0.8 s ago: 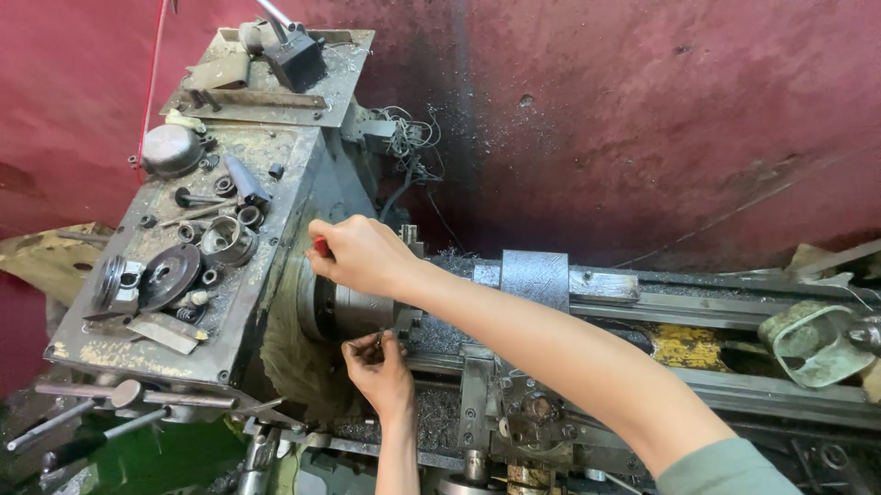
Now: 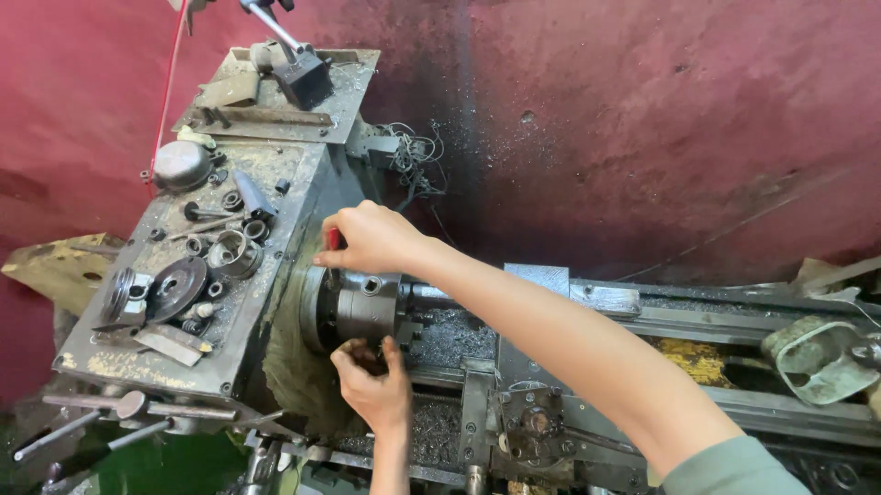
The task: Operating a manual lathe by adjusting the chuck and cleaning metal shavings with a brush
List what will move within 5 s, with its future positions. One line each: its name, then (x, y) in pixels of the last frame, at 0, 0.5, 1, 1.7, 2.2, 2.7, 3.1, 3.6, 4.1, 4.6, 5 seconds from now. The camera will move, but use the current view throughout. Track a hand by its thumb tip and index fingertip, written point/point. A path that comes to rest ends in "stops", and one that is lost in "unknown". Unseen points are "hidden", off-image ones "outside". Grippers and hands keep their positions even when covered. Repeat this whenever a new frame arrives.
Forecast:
red-handled chuck key: (332, 239) (328, 247) (341, 238) (352, 237) (350, 244) (352, 245) (353, 245) (349, 243) (338, 237) stops
left hand: (384, 339)/(365, 350) (385, 336)/(416, 369) (403, 318)/(405, 337) (398, 370)/(405, 370) (398, 368)/(399, 367) (414, 292)/(390, 277) (397, 288)/(388, 295) (392, 349)/(385, 359) (389, 369)/(388, 371) (389, 366)/(403, 363) (381, 358)/(409, 364)
right hand: (314, 264)/(338, 256) (314, 268)/(337, 264) (330, 255)/(339, 250) (334, 253)/(352, 251) (331, 257)/(348, 255) (341, 259)/(349, 251) (343, 258)/(350, 251) (333, 257)/(352, 256) (329, 247)/(345, 250) stops

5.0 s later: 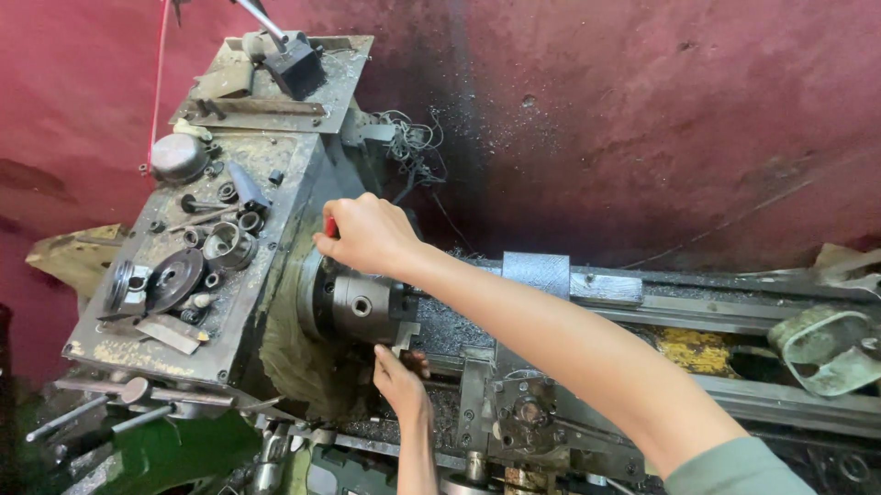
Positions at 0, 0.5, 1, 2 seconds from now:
red-handled chuck key: (330, 227) (329, 223) (281, 275) (279, 291)
right hand: (319, 239)/(336, 240) (317, 234)/(338, 238) (272, 287)/(300, 276) (267, 315)/(290, 295)

